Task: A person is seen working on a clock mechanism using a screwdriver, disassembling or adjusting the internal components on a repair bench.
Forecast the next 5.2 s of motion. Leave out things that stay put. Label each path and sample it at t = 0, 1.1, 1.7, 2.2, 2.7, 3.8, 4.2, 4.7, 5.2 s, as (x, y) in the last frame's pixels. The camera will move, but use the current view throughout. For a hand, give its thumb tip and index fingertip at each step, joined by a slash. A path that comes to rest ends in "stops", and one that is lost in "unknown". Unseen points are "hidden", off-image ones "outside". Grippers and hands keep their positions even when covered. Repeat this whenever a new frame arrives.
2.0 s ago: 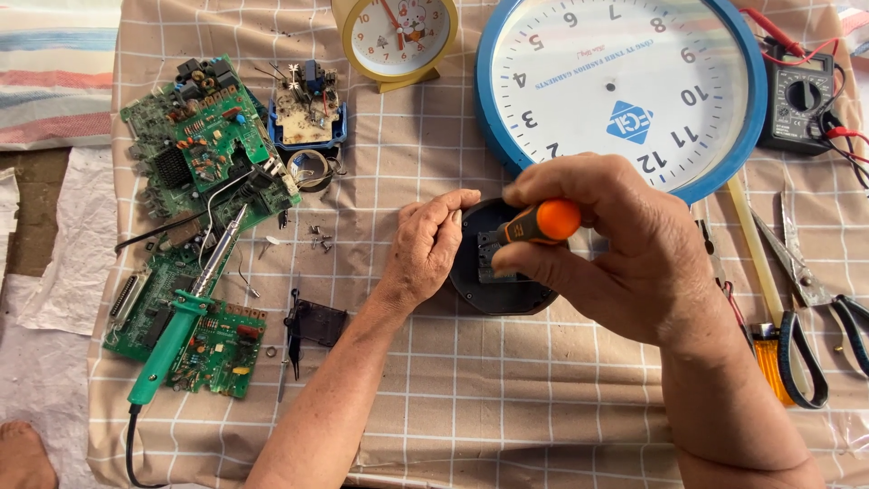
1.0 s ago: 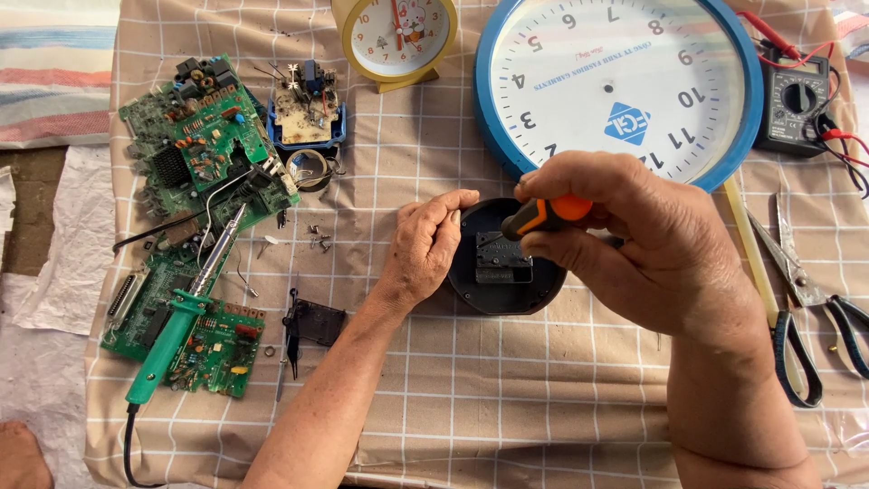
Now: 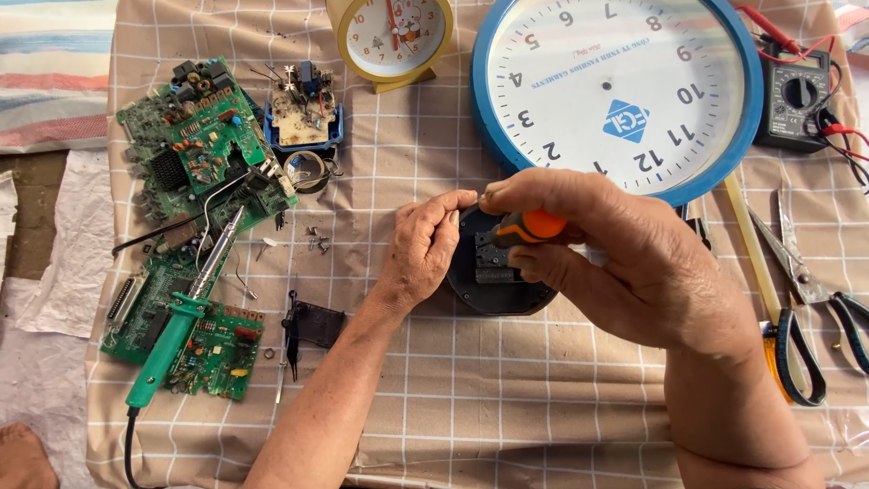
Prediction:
orange and black screwdriver: (523, 228) (533, 211) (570, 233) (605, 195) (561, 266) (572, 229) (560, 229) (600, 213) (577, 221)
black ring-shaped clock housing: (502, 258) (491, 269) (498, 267) (498, 264) (494, 278) (499, 263) (504, 262) (528, 263) (509, 266)
clock dial with black backplate and mechanism: (500, 258) (491, 266) (497, 264) (498, 261) (495, 276) (498, 259) (504, 259) (532, 261) (509, 266)
left hand: (454, 217)/(471, 197) (472, 281)/(489, 224) (480, 280)/(493, 235) (484, 256)/(481, 199) (438, 203)/(455, 192) (444, 203)/(456, 190) (452, 211)/(460, 194) (408, 210)/(463, 184) (471, 252)/(484, 197)
right hand: (530, 251)/(506, 194) (528, 233)/(547, 181) (569, 264)/(590, 180) (596, 202)/(632, 118) (545, 273)/(532, 261) (536, 239)/(545, 213) (544, 239)/(546, 234) (562, 227)/(560, 224) (550, 240)/(547, 219)

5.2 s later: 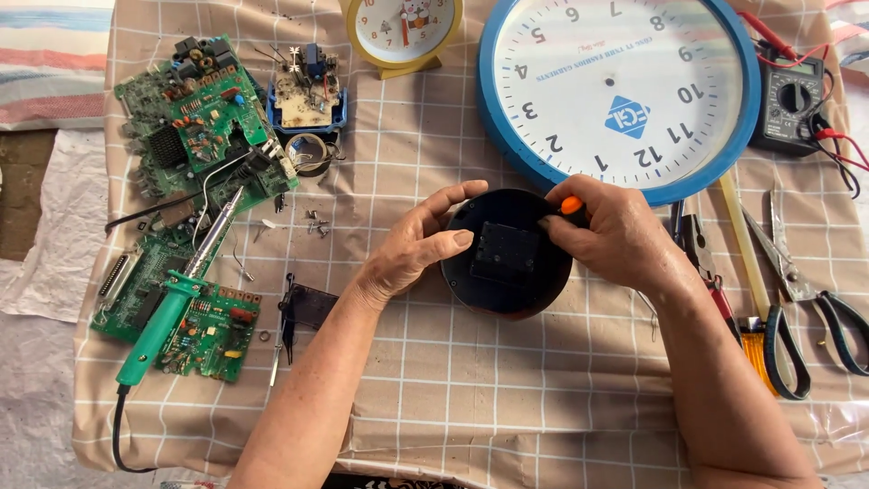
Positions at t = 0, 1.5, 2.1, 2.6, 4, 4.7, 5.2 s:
orange and black screwdriver: (574, 211) (535, 244) (549, 240) (640, 229) (559, 250) (524, 257) (543, 275)
black ring-shaped clock housing: (506, 253) (499, 252) (500, 250) (496, 249) (457, 209) stops
clock dial with black backplate and mechanism: (506, 253) (499, 248) (505, 244) (569, 238) (537, 282) stops
left hand: (470, 236)/(484, 183) (475, 225)/(485, 191) (466, 212)/(481, 183) (476, 226)/(482, 190) (413, 179)/(413, 164) stops
right hand: (547, 228)/(545, 208) (516, 270)/(510, 217) (522, 266)/(516, 210) (602, 252)/(595, 194) (528, 268)/(523, 226) (501, 270)/(492, 244) (534, 308)/(537, 269)

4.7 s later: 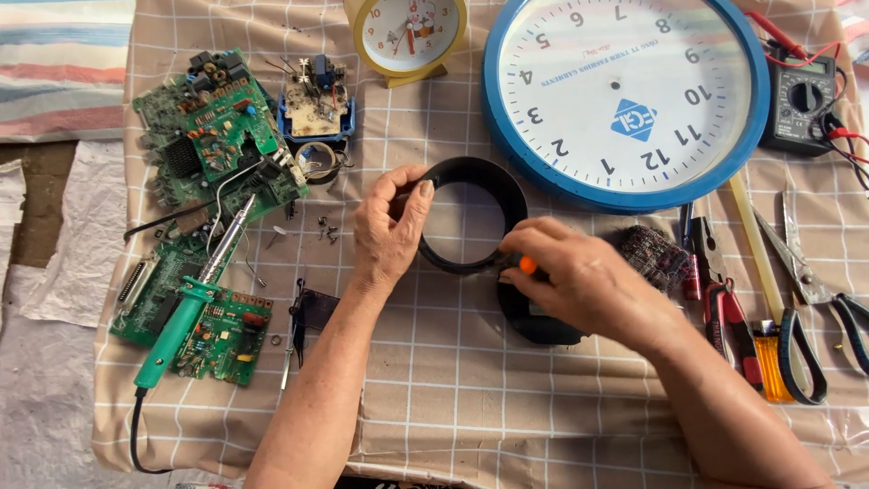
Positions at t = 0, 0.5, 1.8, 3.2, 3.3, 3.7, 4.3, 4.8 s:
orange and black screwdriver: (531, 268) (551, 285) hidden hidden hidden hidden (690, 478) (642, 424)
clock dial with black backplate and mechanism: (543, 293) (547, 293) (566, 284) (588, 394) (585, 392) (594, 391) (633, 367) (608, 302)
left hand: (426, 185)/(422, 172) (426, 189)/(423, 176) (428, 190)/(414, 172) (535, 423)/(522, 366) (533, 419)/(518, 367) (537, 416)/(521, 374) (403, 182)/(396, 181) (406, 202)/(408, 199)
right hand: (508, 281)/(499, 255) (542, 318)/(544, 279) (601, 227)/(550, 231) (654, 368)/(549, 341) (657, 368)/(549, 337) (663, 369)/(564, 341) (678, 315)/(615, 340) (656, 241)/(604, 258)

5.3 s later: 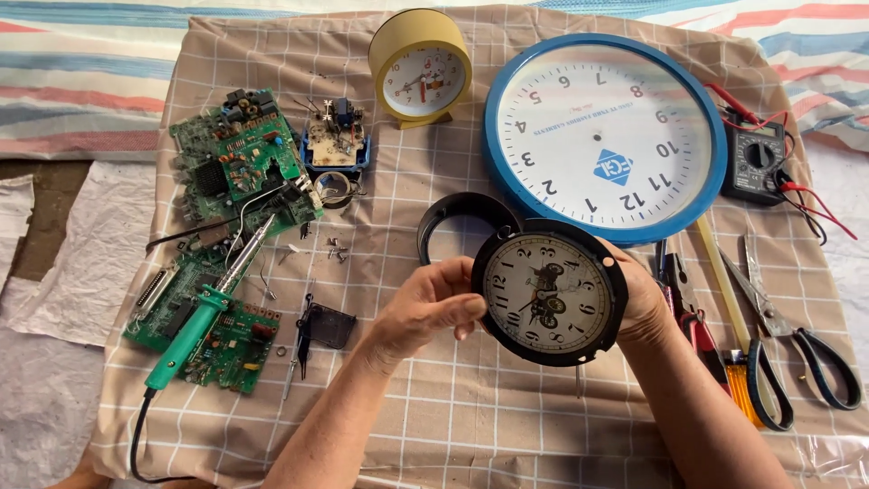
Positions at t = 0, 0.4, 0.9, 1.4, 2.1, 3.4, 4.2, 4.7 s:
orange and black screwdriver: (577, 378) (576, 369) (579, 367) (609, 273) (493, 226) (471, 239) (594, 380) (600, 381)
clock dial with black backplate and mechanism: (547, 292) (539, 287) (551, 284) (555, 263) (461, 242) (461, 245) (468, 245) (468, 245)
left hand: (483, 305)/(493, 289) (481, 294)/(484, 282) (478, 283)/(486, 269) (378, 217)/(393, 219) (391, 216)/(406, 213) (400, 211)/(408, 209) (455, 267)/(456, 253) outside
right hand: (580, 247)/(547, 248) (577, 246)/(539, 248) (584, 251)/(552, 246) (594, 265)/(558, 212) (466, 247)/(461, 195) (462, 255)/(456, 213) (572, 389)/(570, 348) (568, 392)/(568, 352)

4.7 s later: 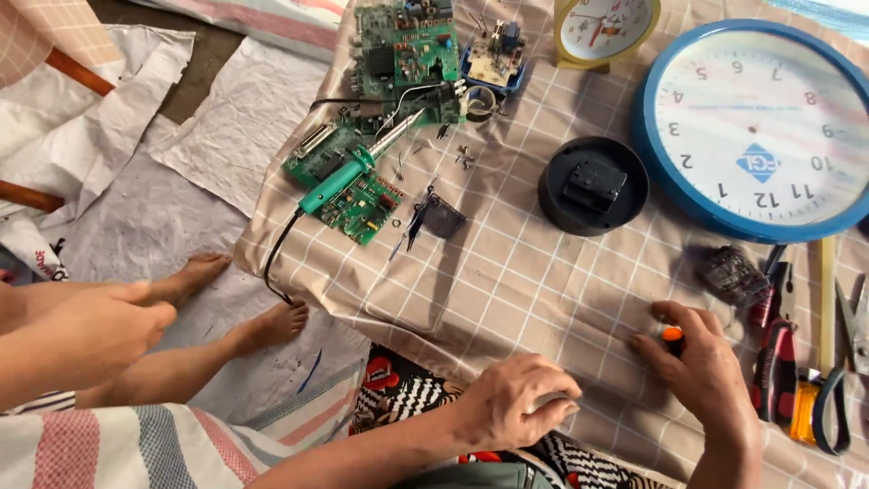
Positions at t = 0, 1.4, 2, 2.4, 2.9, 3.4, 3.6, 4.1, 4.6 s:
orange and black screwdriver: (673, 341) (694, 347) (680, 325) (680, 338) stops
black ring-shaped clock housing: (593, 186) (593, 186) (593, 186) (580, 190) (567, 214) (566, 224) (567, 225) (570, 223) (566, 230)
clock dial with black backplate and mechanism: (595, 183) (595, 183) (595, 183) (585, 187) (569, 214) (567, 223) (569, 224) (572, 222) (567, 231)
left hand: (570, 408)/(573, 395) (521, 297)/(528, 291) (561, 228)/(568, 196) (555, 236)/(556, 218) (526, 255)/(536, 243) (534, 262)/(540, 249) (534, 263)/(543, 247) (535, 262)/(544, 248) (526, 267)/(539, 257)
right hand: (640, 340)/(650, 310) (655, 338)/(673, 319) (648, 314)/(660, 301) (647, 325)/(659, 313) (648, 325)/(659, 313) (644, 326)/(657, 314) (642, 326)/(656, 315) (644, 324)/(658, 313) (650, 324)/(661, 310)

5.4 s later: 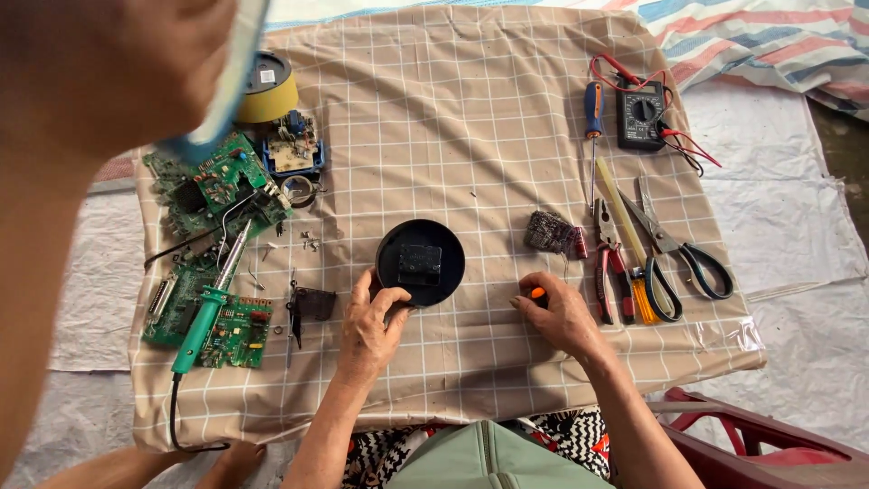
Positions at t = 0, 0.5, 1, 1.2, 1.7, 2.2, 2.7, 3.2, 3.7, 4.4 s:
orange and black screwdriver: (539, 297) (538, 298) (499, 241) (503, 277) (519, 288) stops
dark translucent plastic cover: (315, 304) (315, 304) (315, 304) (315, 304) (315, 304) (326, 302) (179, 304) (80, 369) (114, 368) (76, 325)
left hand: (409, 308)/(409, 295) (411, 313)/(412, 303) (413, 319)/(412, 305) (417, 320)/(413, 306) (398, 316)/(393, 299) (308, 301)/(298, 298) (209, 304)/(201, 295) (110, 341)/(91, 322) (145, 340)/(125, 323) (127, 322)/(114, 300)
right hand: (514, 302)/(520, 286) (514, 301)/(519, 287) (485, 251)/(486, 236) (488, 284)/(490, 270) (497, 297)/(497, 269) stops

